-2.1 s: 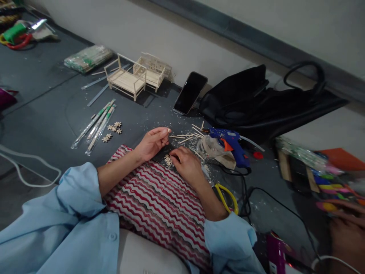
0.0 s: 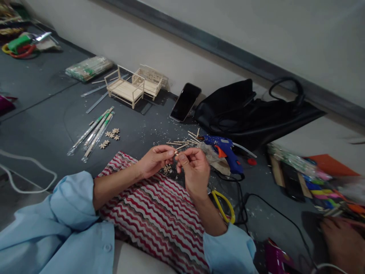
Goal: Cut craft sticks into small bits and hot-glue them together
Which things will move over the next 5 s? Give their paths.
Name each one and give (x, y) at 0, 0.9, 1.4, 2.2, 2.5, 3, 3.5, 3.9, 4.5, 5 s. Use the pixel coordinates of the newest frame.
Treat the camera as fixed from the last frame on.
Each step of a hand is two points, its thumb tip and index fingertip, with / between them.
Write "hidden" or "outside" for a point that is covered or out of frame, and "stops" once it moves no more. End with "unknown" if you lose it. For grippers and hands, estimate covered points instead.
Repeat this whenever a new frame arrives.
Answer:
small flower of glued wooden bits: (175, 153) (176, 153) (176, 153) (176, 153) (174, 151) (175, 151) (176, 152) (176, 152) (174, 150) (170, 143)
left hand: (175, 152)/(177, 153) (175, 152)/(176, 153) (175, 152)/(176, 153) (176, 152)/(176, 153) (174, 150)/(175, 151) (174, 150)/(174, 150) (176, 153)/(176, 151) (175, 153)/(177, 151) (174, 149)/(176, 150) (169, 143)/(172, 144)
right hand: (179, 152)/(184, 156) (179, 152)/(184, 155) (178, 152)/(184, 155) (178, 152)/(183, 155) (182, 151)/(183, 151) (178, 153)/(178, 151) (180, 152)/(179, 152) (179, 153)/(178, 152) (182, 152)/(182, 149) (216, 147)/(229, 145)

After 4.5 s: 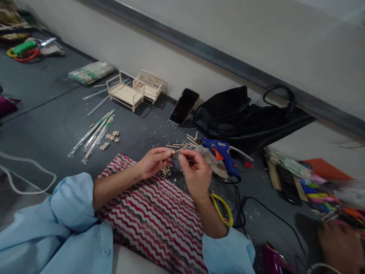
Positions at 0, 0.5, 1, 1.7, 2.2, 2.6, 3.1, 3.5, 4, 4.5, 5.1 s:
blue hot glue gun: (221, 148) (221, 148) (226, 148) (202, 153) (201, 153) (201, 153) (202, 153) (201, 152) (200, 153) (201, 153) (203, 152)
small flower of glued wooden bits: (173, 152) (169, 146) stops
left hand: (173, 151)/(174, 153) (168, 145)/(171, 147) stops
right hand: (181, 155)/(180, 152) (213, 150)/(226, 148) (209, 149)/(211, 152) (191, 159)/(198, 162) (189, 159)/(195, 162) (190, 159)/(196, 163) (191, 157)/(195, 159) (191, 157)/(194, 158) (190, 157)/(193, 155) (191, 157)/(194, 160) (192, 156)/(195, 164)

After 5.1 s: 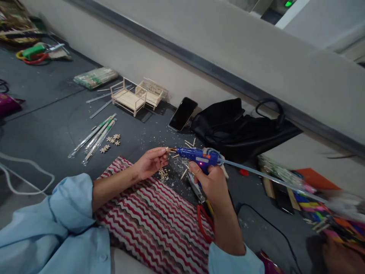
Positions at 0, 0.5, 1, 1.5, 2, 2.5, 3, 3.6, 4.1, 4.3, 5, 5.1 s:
blue hot glue gun: (200, 158) (223, 157) (217, 154) (215, 155) (218, 158) stops
small flower of glued wooden bits: (168, 150) (166, 147) (165, 145) (165, 145) (163, 144) (164, 143) (164, 144) (164, 145) (164, 145) (164, 145) (169, 151) (170, 152)
left hand: (166, 149)/(169, 150) (166, 147)/(168, 148) (164, 146)/(165, 146) (164, 145)/(165, 146) (162, 144)/(164, 144) (163, 144)/(165, 144) (163, 144)/(165, 145) (164, 144)/(165, 145) (164, 144)/(165, 146) (164, 145)/(165, 146) (168, 151)/(170, 151) (169, 152)/(171, 153)
right hand: (190, 161)/(193, 170) (214, 159)/(219, 157) (213, 155)/(215, 163) (212, 157)/(221, 154) (194, 167)/(189, 162) (165, 170)/(159, 167) (163, 170)/(156, 166) (170, 166)/(166, 165) (166, 170)/(164, 172) (166, 170)/(165, 171) (174, 161)/(176, 160) (175, 162)/(178, 160)

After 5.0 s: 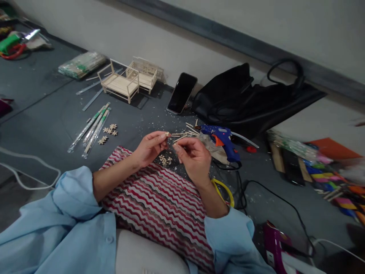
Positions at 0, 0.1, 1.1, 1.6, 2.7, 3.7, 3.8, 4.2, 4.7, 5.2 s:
small flower of glued wooden bits: (168, 135) (169, 135) (173, 143) (174, 145) (176, 146) (165, 132) (165, 131) (166, 132) (174, 142) (177, 146)
left hand: (167, 135)/(169, 135) (168, 136)/(170, 137) (173, 143)/(174, 143) (174, 146)/(175, 146) (176, 148)/(176, 147) (165, 132)/(168, 133) (165, 131)/(167, 132) (166, 134)/(168, 134) (172, 143)/(174, 140) (176, 148)/(178, 147)
right hand: (175, 145)/(177, 143) (176, 145)/(178, 143) (178, 147)/(183, 143) (178, 147)/(184, 140) (177, 149)/(184, 142) (179, 150)/(177, 151) (193, 147)/(190, 147) (210, 142)/(210, 142) (184, 144)/(182, 143) (181, 146)/(179, 144)

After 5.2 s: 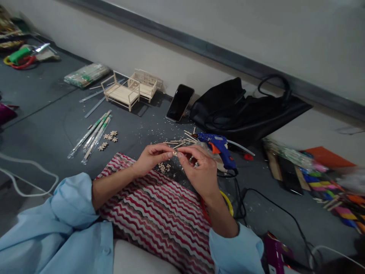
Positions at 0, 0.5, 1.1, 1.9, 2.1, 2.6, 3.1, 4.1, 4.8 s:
blue hot glue gun: (219, 144) (219, 144) (219, 144) (219, 144) (219, 144) (219, 144) (219, 144) (245, 129) (237, 135)
small flower of glued wooden bits: (175, 153) (175, 154) (169, 147) (172, 154) (166, 145) (174, 148) (171, 148) (164, 140) (165, 141)
left hand: (174, 155)/(176, 154) (175, 155)/(176, 155) (170, 147)/(168, 149) (174, 151)/(170, 154) (167, 143)/(164, 148) (171, 150)/(172, 145) (170, 147)/(170, 145) (163, 140)/(163, 139) (165, 143)/(164, 138)
right hand: (179, 153)/(177, 151) (178, 154)/(176, 155) (182, 154)/(179, 156) (173, 156)/(171, 158) (174, 155)/(173, 157) (177, 149)/(177, 150) (172, 150)/(172, 152) (240, 143)/(238, 142) (234, 152)/(220, 141)

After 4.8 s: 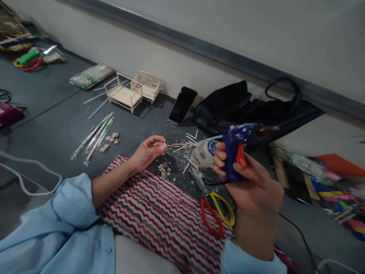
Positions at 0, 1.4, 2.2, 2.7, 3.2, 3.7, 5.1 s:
blue hot glue gun: (238, 145) (207, 151) (204, 152) (205, 151) (229, 148) (219, 148) (216, 148)
small flower of glued wooden bits: (165, 145) (167, 146) (167, 147) (167, 147) (161, 140) (156, 146) (156, 145)
left hand: (165, 147)/(164, 141) (167, 148)/(166, 143) (167, 149)/(166, 143) (168, 149)/(167, 143) (161, 141)/(159, 136) (157, 147)/(156, 143) (156, 147)/(155, 143)
right hand: (235, 161)/(222, 148) (200, 160)/(201, 154) (198, 160)/(199, 157) (197, 159)/(199, 157) (222, 151)/(227, 149) (215, 150)/(218, 152) (161, 158)/(158, 159)

